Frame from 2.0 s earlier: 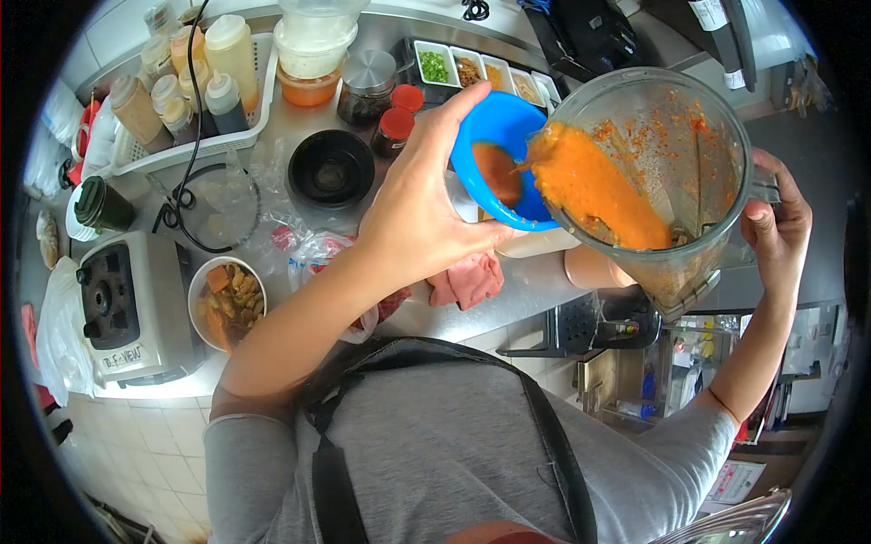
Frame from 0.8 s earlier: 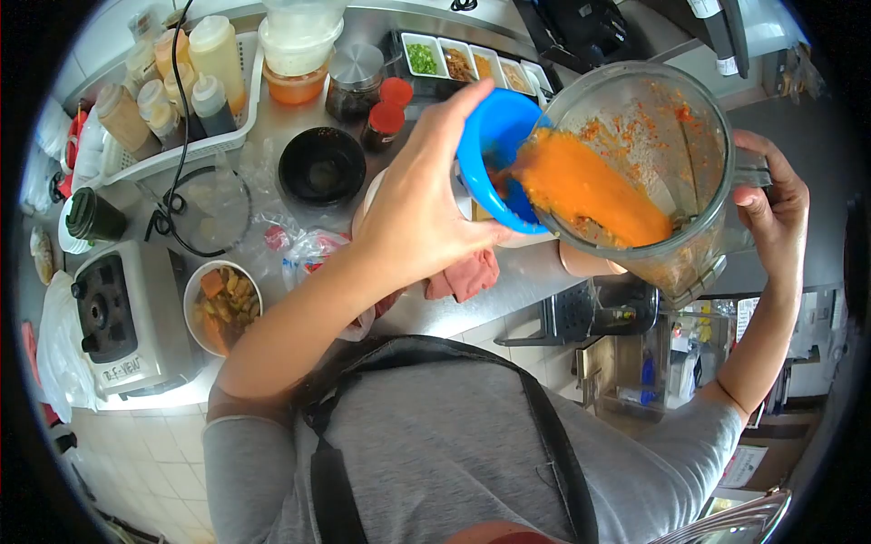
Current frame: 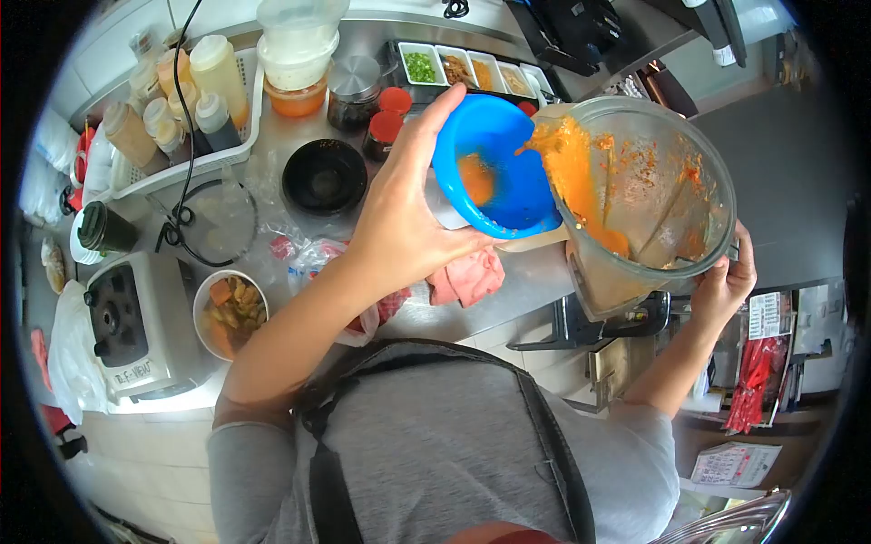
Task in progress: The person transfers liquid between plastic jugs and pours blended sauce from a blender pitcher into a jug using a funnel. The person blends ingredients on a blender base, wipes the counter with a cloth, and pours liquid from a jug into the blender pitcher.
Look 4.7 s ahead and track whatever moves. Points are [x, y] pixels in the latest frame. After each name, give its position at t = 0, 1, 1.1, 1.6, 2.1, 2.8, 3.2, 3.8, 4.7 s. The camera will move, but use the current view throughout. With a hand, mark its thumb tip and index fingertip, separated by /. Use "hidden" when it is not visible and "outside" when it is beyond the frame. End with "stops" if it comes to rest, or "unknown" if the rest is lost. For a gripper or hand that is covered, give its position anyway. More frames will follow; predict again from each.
blue plastic funnel: [495, 166] [500, 166] [500, 161] [514, 165] [509, 153] [576, 215] [626, 238] [634, 257] [616, 195]
clear blender pitcher: [637, 201] [614, 242] [607, 248] [595, 261] [592, 260] [562, 261] [560, 280] [550, 291] [583, 249]
left hand: [501, 229]/[460, 90] [509, 236]/[457, 87] [512, 232]/[451, 83] [517, 223]/[472, 86] [514, 209]/[461, 79] [542, 266]/[575, 139] [607, 292]/[646, 291] [600, 299]/[637, 290] [587, 253]/[622, 148]
right hand: [715, 252]/[721, 211] [674, 293]/[667, 277] [667, 300]/[660, 284] [638, 317]/[643, 300] [636, 314]/[632, 307] [593, 303]/[598, 299] [583, 302]/[590, 302] [575, 301]/[581, 301] [612, 300]/[614, 299]

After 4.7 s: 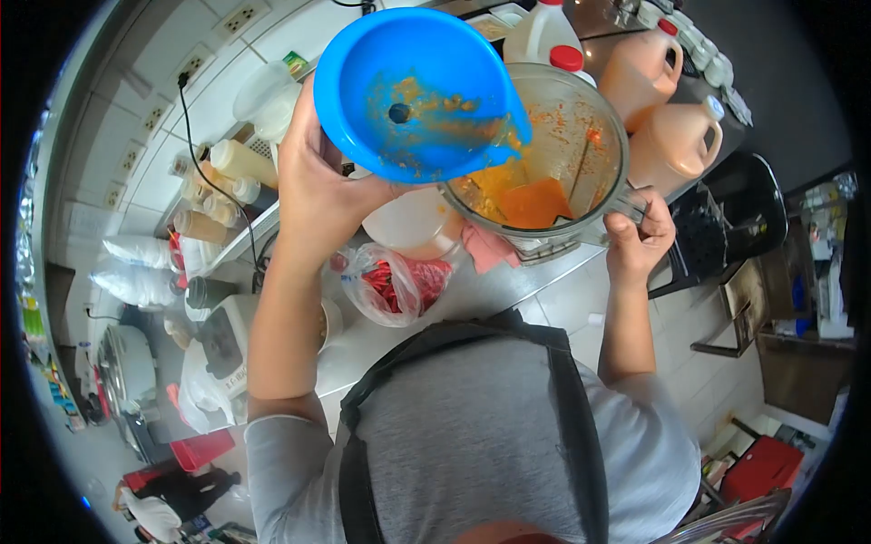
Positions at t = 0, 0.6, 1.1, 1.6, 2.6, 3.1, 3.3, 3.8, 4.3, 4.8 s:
blue plastic funnel: [415, 98] [327, 128] [338, 147] [339, 147] [329, 149] stops
clear blender pitcher: [538, 163] [557, 130] [494, 84] [446, 60] [416, 54] [399, 57] [399, 57] [405, 55] [398, 52] [386, 57]
left hand: [431, 174]/[375, 59] [341, 165]/[301, 121] [369, 190]/[317, 126] [373, 189]/[315, 123] [367, 184]/[307, 124] unknown
right hand: [604, 213]/[622, 210] [666, 171]/[673, 168] [590, 40]/outside outside [452, 5]/outside [420, 5]/outside [418, 7]/outside [420, 6]/outside [398, 4]/outside [375, 8]/outside

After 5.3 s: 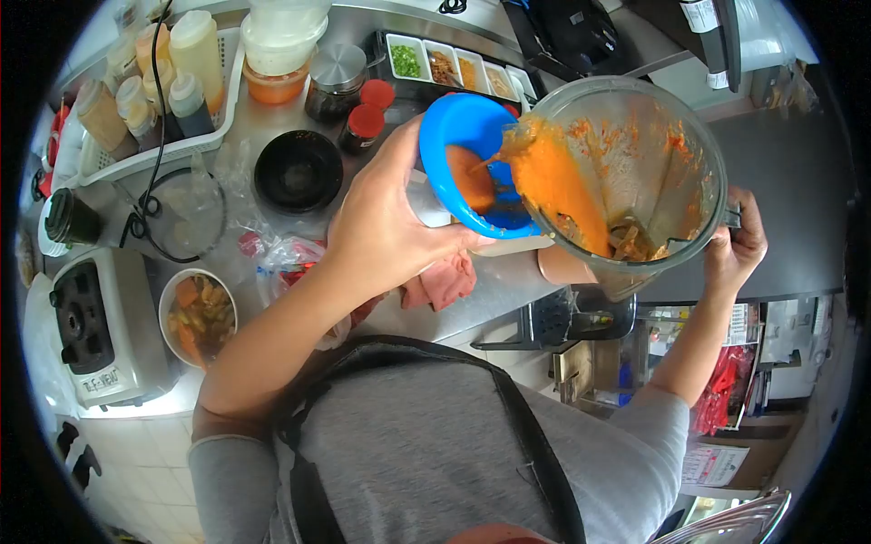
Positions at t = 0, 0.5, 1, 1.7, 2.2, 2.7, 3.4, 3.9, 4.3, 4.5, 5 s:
blue plastic funnel: [474, 163] [475, 166] [484, 164] [497, 161] [584, 234] [576, 260] [587, 266] [589, 278] [587, 281] [582, 277] [557, 216]
clear blender pitcher: [623, 184] [608, 230] [590, 242] [523, 247] [522, 258] [511, 265] [505, 265] [497, 262] [496, 256] [491, 253] [485, 248]
left hand: [477, 230]/[454, 115] [484, 242]/[457, 120] [490, 233]/[464, 115] [499, 224]/[478, 114] [558, 265]/[612, 201] [552, 305]/[594, 286] [572, 302]/[600, 292] [585, 294]/[608, 292] [586, 296]/[605, 292] [579, 282]/[606, 280] [533, 266]/[586, 169]
right hand: [697, 230]/[717, 185] [671, 272]/[673, 260] [647, 286]/[646, 280] [570, 294]/[569, 295] [564, 299]/[574, 298] [549, 303]/[554, 303] [543, 304]/[549, 306] [538, 303]/[548, 306] [536, 301]/[547, 303] stops

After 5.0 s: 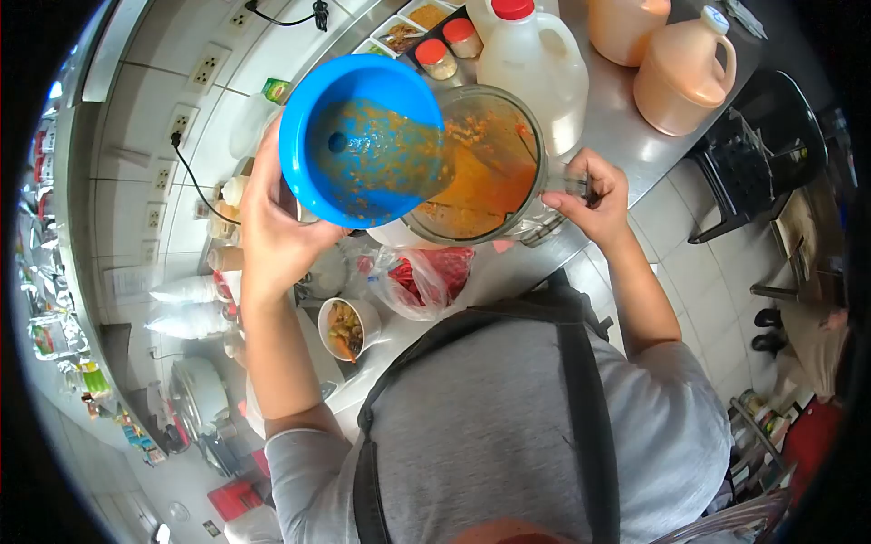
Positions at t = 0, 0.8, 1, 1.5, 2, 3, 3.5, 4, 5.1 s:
blue plastic funnel: [362, 141] [267, 164] [305, 166] stops
clear blender pitcher: [476, 169] [483, 161] [484, 158] [538, 175] [273, 410] [212, 378] stops
pink cloth: [502, 246] [502, 246] [502, 246] [502, 246] [502, 246] [502, 246] [502, 246] [532, 238] [502, 178]
black round blender lid: [347, 210] [347, 210] [347, 210] [347, 210] [347, 210] [347, 210] [347, 210] [355, 210] [211, 391]
left hand: [366, 208]/[308, 105] [261, 212]/[245, 175] [312, 210]/[284, 178] [313, 353]/[259, 312] [284, 448]/[268, 437] [306, 446]/[297, 432] [307, 299]/[306, 272] [342, 213]/[349, 213] [206, 446]/[195, 383]
right hand: [542, 193]/[572, 185] [548, 179]/[567, 178] [547, 177]/[571, 180] [624, 238]/[628, 205] [284, 525]/[299, 502] [202, 413]/[207, 398] [438, 319]/[438, 299] [530, 273]/[510, 255] [521, 198]/[498, 190]

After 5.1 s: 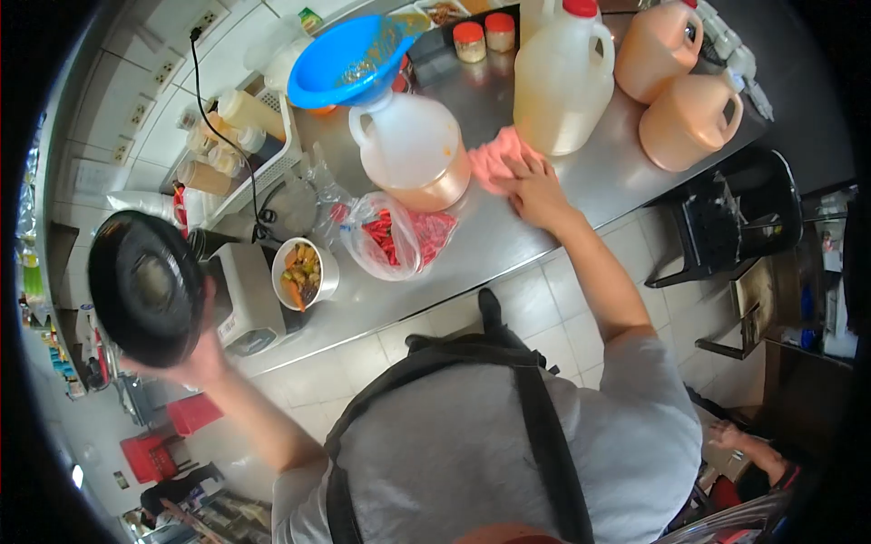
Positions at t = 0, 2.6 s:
pink cloth: [504, 160] [145, 402]
plastic jug of pale yellowish liquid: [562, 84] [104, 356]
right hand: [517, 184]/[497, 170] [80, 326]/[82, 307]

